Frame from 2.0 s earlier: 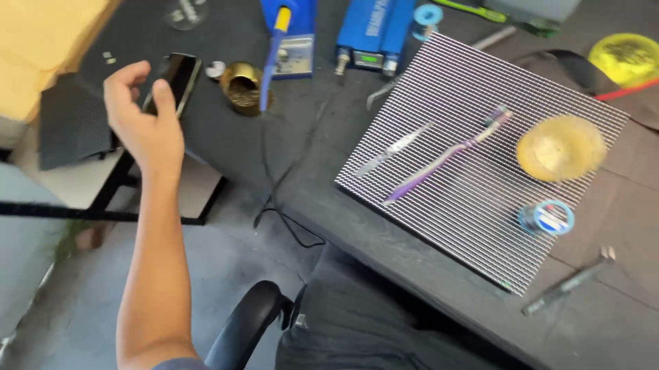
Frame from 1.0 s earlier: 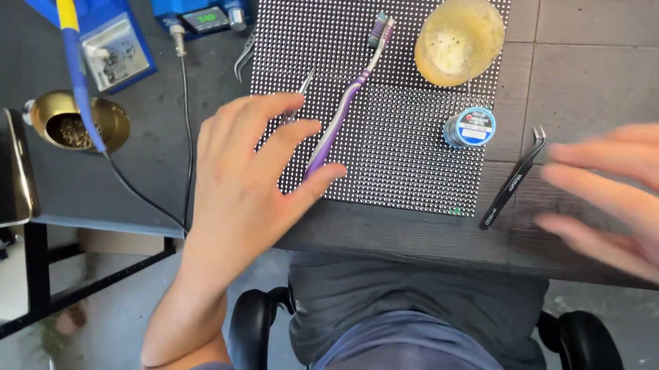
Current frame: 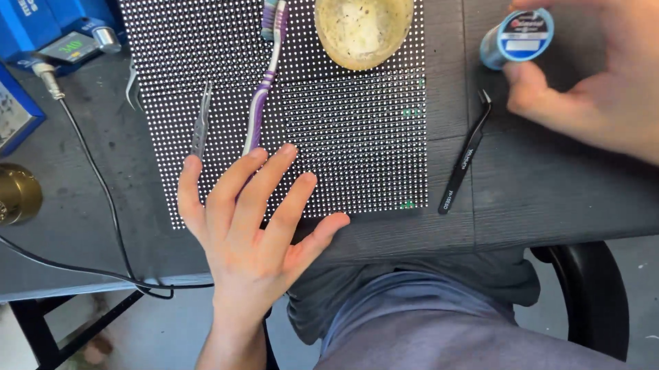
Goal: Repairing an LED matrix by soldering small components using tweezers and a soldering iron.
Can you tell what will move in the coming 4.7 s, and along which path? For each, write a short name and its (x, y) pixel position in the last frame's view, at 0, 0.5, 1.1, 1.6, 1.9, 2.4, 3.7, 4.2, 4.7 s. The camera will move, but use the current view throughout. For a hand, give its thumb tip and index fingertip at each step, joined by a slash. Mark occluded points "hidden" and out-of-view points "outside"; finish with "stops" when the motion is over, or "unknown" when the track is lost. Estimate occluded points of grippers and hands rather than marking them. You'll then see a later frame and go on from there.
blue solder wire spool: (518, 39) (517, 24) (526, 31) stops
purple and white toothbrush: (263, 90) (263, 90) (239, 89) (230, 99) stops
straight silver tweezers: (202, 125) (202, 125) (198, 118) (196, 128) (205, 150) stops
curved silver tweezers: (132, 80) (132, 80) (132, 80) (132, 80) (132, 80) (135, 102) (348, 258) (359, 258) (368, 264)
left hand: (348, 211)/(310, 183) (344, 217)/(307, 192) (185, 173)/(160, 150) (147, 187)/(137, 188) (74, 163)/(75, 126) (117, 150)/(122, 135) (389, 229)/(384, 214) (397, 220)/(402, 211) (398, 225)/(405, 216)
right hand: (510, 61)/(522, 11) (516, 55)/(520, 1) (444, 233)/(426, 160) (443, 241)/(416, 172) (436, 269)/(415, 219) outside (435, 199)/(420, 166) (439, 212)/(418, 165) (445, 214)/(416, 165)

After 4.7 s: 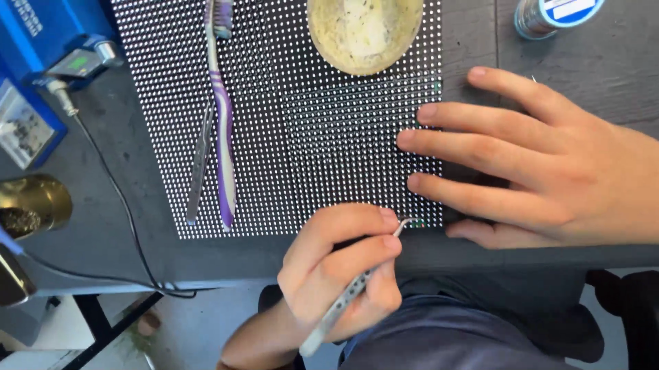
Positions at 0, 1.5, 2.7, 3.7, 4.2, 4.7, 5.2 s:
curved silver tweezers: (352, 291) (304, 337) (371, 237) (378, 273) (384, 273) stops
left hand: (386, 249)/(392, 240) (317, 334)/(306, 345) (402, 247)/(390, 228) (402, 272)/(403, 248) (392, 248)/(395, 247) (388, 247)/(390, 247) (393, 248)/(396, 248)
right hand: (448, 234)/(413, 175) (430, 267)/(411, 220) (442, 233)/(406, 158) (434, 231)/(394, 152) unknown

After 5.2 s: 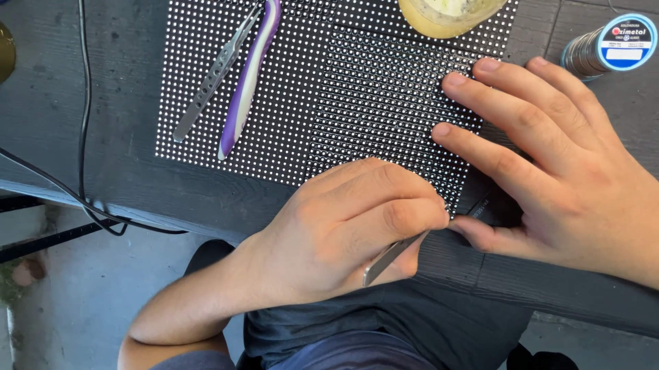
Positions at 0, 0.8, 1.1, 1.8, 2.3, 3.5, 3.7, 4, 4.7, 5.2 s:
curved silver tweezers: (395, 252) (378, 245) (380, 245) (380, 246) (384, 248) (384, 245) (385, 246) (384, 246) (398, 91) (374, 64)
left hand: (427, 221)/(442, 215) (437, 236)/(449, 219) (439, 235)/(449, 220) (441, 234)/(454, 220) (441, 238)/(449, 223) (434, 237)/(446, 223) (437, 241)/(446, 225) (440, 246)/(450, 227) (375, 187)/(401, 125) (15, 132)/outside
right hand: (450, 223)/(443, 133) (460, 223)/(451, 132) (461, 224)/(451, 132) (462, 223)/(453, 132) (461, 224)/(452, 133) (460, 227)/(451, 136) (460, 227)/(451, 136) (460, 227)/(453, 135) (469, 253)/(464, 158) (490, 298)/(471, 198)

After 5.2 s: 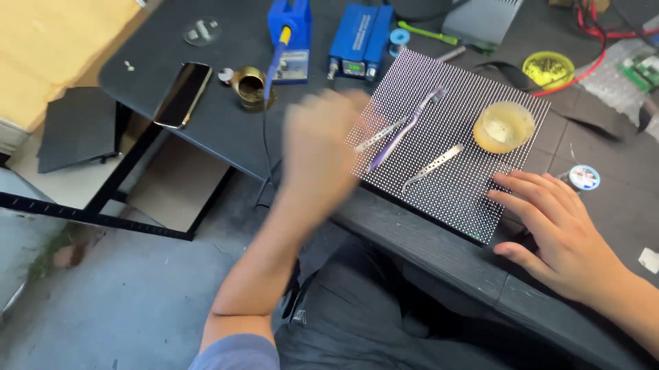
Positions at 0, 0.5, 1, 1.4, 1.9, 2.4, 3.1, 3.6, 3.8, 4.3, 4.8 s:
blue solder wire spool: (581, 179) (581, 179) (581, 179) (581, 179) (581, 179) (581, 179) (605, 190) (551, 171) (529, 166) (509, 176) (498, 182)
blue and yellow soldering iron: (280, 49) (280, 56) (199, 112) (200, 125) (213, 130) (345, 204) outside (632, 283) (617, 280) (596, 307) (578, 297)
brass soldering tip cleaner: (251, 88) (251, 88) (251, 88) (266, 109) (270, 105) (274, 112) stops
left hand: (372, 117)/(369, 106) (267, 66)/(278, 54) (181, 111)/(201, 97) (182, 115)/(215, 115) (192, 127)/(210, 120) (335, 252)/(340, 231) (607, 208)/(596, 178) (576, 146)/(572, 159) (554, 175)/(559, 161) (539, 189)/(531, 184) (517, 195)/(521, 189)
right hand: (497, 250)/(493, 197) (506, 249)/(493, 200) (371, 196)/(369, 166) (265, 117)/(224, 81) (272, 120)/(232, 89) (361, 202)/(368, 152) outside (634, 278)/(649, 268) (631, 291)/(628, 272) (613, 343)/(605, 303) (603, 331)/(586, 296)

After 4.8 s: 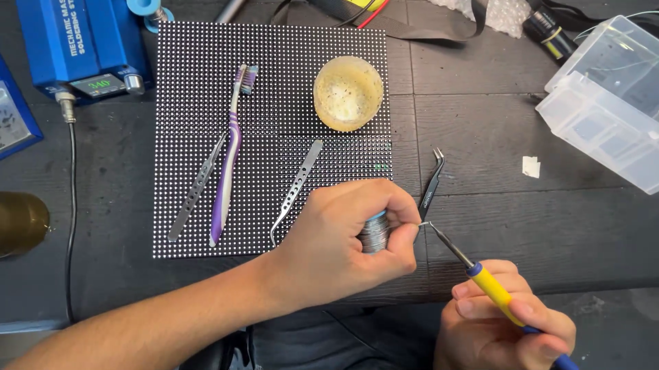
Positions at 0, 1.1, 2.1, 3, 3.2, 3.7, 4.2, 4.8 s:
blue solder wire spool: (375, 232) (372, 237) (371, 237) (293, 145) (261, 111) (293, 133) stops
straight silver tweezers: (198, 187) (198, 187) (198, 187) (198, 187) (200, 185) (205, 181) (210, 176) (372, 202)
blue and yellow soldering iron: (518, 319) (508, 321) (509, 322) (526, 324) (526, 327) (517, 329) (487, 336) (440, 332)
left hand: (404, 230)/(407, 229) (402, 233)/(400, 235) (401, 232)/(399, 234) (334, 137)/(326, 152) (289, 111)/(278, 113) (329, 187)/(285, 152) (212, 183)/(207, 160) (371, 209)/(382, 199)
right hand: (558, 354)/(524, 310) (549, 350)/(511, 313) (550, 352)/(512, 314) (562, 367)/(537, 319) outside/(536, 324) outside/(518, 348) outside/(497, 367) (425, 334)/(439, 363)

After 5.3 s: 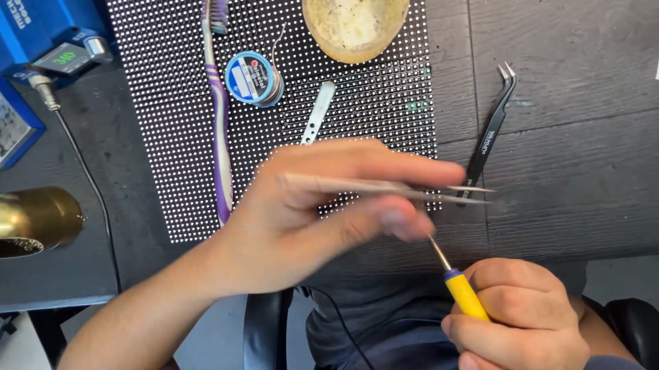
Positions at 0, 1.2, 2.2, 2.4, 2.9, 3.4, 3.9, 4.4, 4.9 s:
straight silver tweezers: (381, 189) (376, 199) (384, 205) (386, 205) (390, 208) stops
blue and yellow soldering iron: (479, 321) (470, 308) (474, 306) (475, 305) (477, 303) (474, 306) (471, 306) (468, 309) (465, 309)
left hand: (406, 216)/(447, 180) (387, 208)/(402, 204) (397, 208)/(412, 204) (398, 207)/(414, 203) (408, 206)/(420, 206) (409, 204)/(421, 205) (414, 204)/(421, 206) stops
right hand: (466, 355)/(449, 330) (455, 320)/(442, 317) (472, 319)/(455, 322) (471, 317)/(457, 320) (474, 317)/(467, 321) (463, 308)/(468, 321) (459, 304)/(464, 322) (457, 303)/(461, 321) (451, 293)/(460, 323)

